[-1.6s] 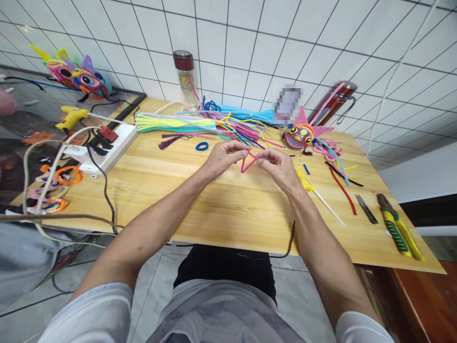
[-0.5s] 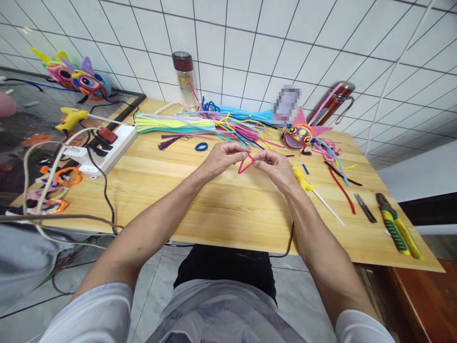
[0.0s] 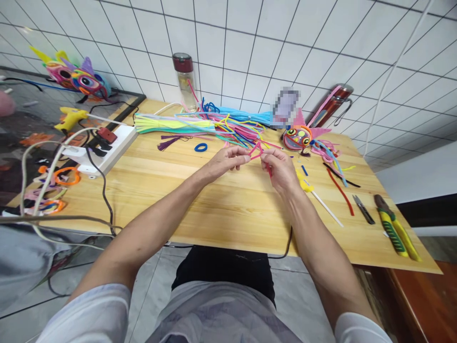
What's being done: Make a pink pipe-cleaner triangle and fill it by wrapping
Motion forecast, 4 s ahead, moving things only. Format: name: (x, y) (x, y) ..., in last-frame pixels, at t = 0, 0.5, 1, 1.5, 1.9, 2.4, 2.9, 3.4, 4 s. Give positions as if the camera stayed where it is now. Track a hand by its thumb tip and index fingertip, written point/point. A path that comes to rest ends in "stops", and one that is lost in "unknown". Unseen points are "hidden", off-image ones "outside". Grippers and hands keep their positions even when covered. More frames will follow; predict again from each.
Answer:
pink pipe cleaner: (258, 152) (252, 160) (251, 162) (252, 166) (253, 166) (251, 160) (247, 164) (248, 170) (247, 171)
left hand: (252, 160)/(248, 160) (255, 155)/(251, 155) (256, 156)/(252, 160) (255, 156)/(248, 160) (252, 156)/(244, 161) (247, 149)/(240, 154) (246, 158)/(249, 157) (246, 161)/(251, 161) (248, 159)/(248, 162)
right hand: (260, 157)/(263, 156) (249, 158)/(250, 156) (257, 151)/(258, 156) (249, 156)/(255, 155) (252, 159)/(253, 161) (251, 158)/(252, 158) (249, 162)/(251, 166) stops

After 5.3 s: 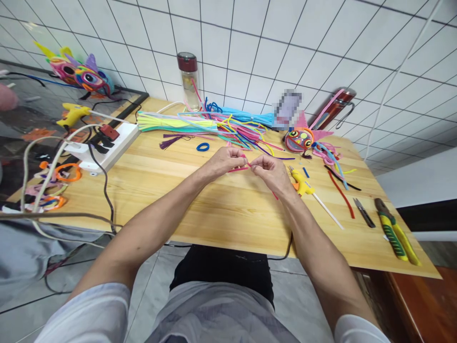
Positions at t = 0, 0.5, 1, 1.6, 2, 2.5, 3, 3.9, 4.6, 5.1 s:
pink pipe cleaner: (244, 168) (250, 160) (249, 159) (249, 159) (251, 158) (248, 158) (248, 158) (250, 161) (251, 162) (260, 155)
left hand: (247, 164)/(242, 166) (251, 165)/(245, 165) (252, 167)/(244, 168) (250, 162)/(247, 163) (247, 163)/(244, 162) (249, 165)/(245, 165) (249, 165)/(246, 164) (250, 147)/(238, 157) (250, 149)/(242, 158) (252, 153)/(245, 157)
right hand: (252, 168)/(250, 168) (254, 163)/(253, 163) (253, 163)/(253, 164) (253, 164)/(253, 162) (252, 164)/(254, 161) (250, 165)/(253, 162) (246, 164)/(252, 163) (252, 165)/(253, 166) (254, 165)/(254, 167) (259, 159)/(260, 161)

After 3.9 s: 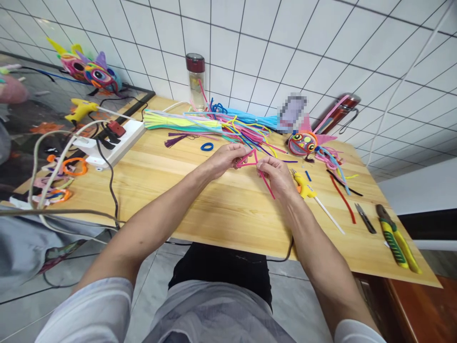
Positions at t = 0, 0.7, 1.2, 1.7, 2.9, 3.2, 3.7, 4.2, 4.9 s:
pink pipe cleaner: (254, 162) (255, 163) (264, 157) (265, 156) (262, 155) (263, 155) (263, 155) (263, 157) (259, 160)
left hand: (255, 149)/(243, 158) (255, 151)/(247, 159) (257, 154)/(249, 158) (261, 153)/(254, 153) (267, 160)/(262, 160) (266, 162)/(263, 160) (266, 163)/(263, 161) (265, 162)/(262, 161) (265, 160)/(256, 164)
right hand: (257, 167)/(257, 167) (258, 166)/(258, 168) (263, 161)/(264, 162) (261, 158)/(266, 160) (261, 159)/(263, 163) (260, 159)/(263, 162) (261, 158)/(263, 162) stops

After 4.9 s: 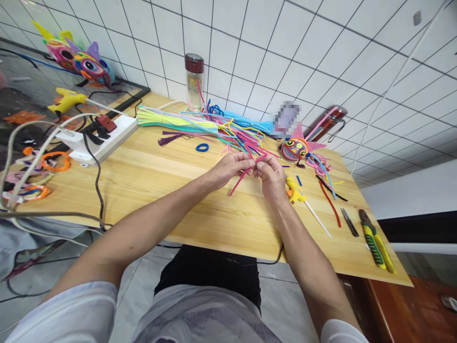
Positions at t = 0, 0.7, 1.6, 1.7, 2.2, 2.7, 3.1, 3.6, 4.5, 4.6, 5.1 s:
pink pipe cleaner: (254, 163) (258, 168) (254, 161) (255, 161) (256, 164) (255, 164) (252, 164) (258, 155) (240, 178) (238, 183) (241, 185)
yellow hot glue gun: (294, 191) (294, 191) (294, 191) (294, 191) (294, 191) (294, 191) (294, 191) (294, 191) (303, 187) (303, 192) (287, 183)
left hand: (260, 164)/(251, 167) (255, 178)/(252, 178) (259, 160)/(249, 162) (260, 162)/(249, 163) (261, 168)/(253, 165) (258, 168)/(252, 167) (254, 166)/(250, 166) (264, 154)/(255, 160) (242, 179)/(239, 182) (241, 185)/(236, 189) (236, 191)/(235, 195)
right hand: (257, 162)/(259, 162) (258, 157)/(258, 162) (255, 161)/(256, 164) (256, 161)/(256, 164) (256, 163)/(258, 169) (255, 166)/(258, 170) (255, 163)/(256, 169) (295, 201)/(296, 217) (301, 199)/(301, 199) (301, 204)/(293, 196) (279, 198)/(276, 192)

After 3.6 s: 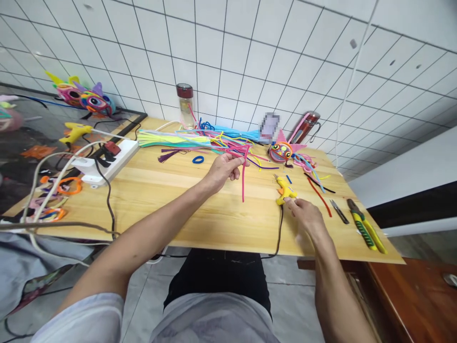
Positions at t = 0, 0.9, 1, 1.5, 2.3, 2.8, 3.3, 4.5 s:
pink pipe cleaner: (244, 160) (233, 182) (232, 187) (235, 189) stops
yellow hot glue gun: (285, 190) (289, 184) (288, 187) (273, 181) (260, 189) stops
left hand: (248, 159)/(243, 164) (235, 183)/(233, 186) (234, 188)/(231, 193) (231, 194)/(231, 198) (229, 199)/(231, 199) stops
right hand: (285, 198)/(289, 212) (288, 194)/(289, 194) (286, 197)/(281, 192) (268, 195)/(265, 190) (257, 194)/(255, 202) (256, 195)/(256, 204) stops

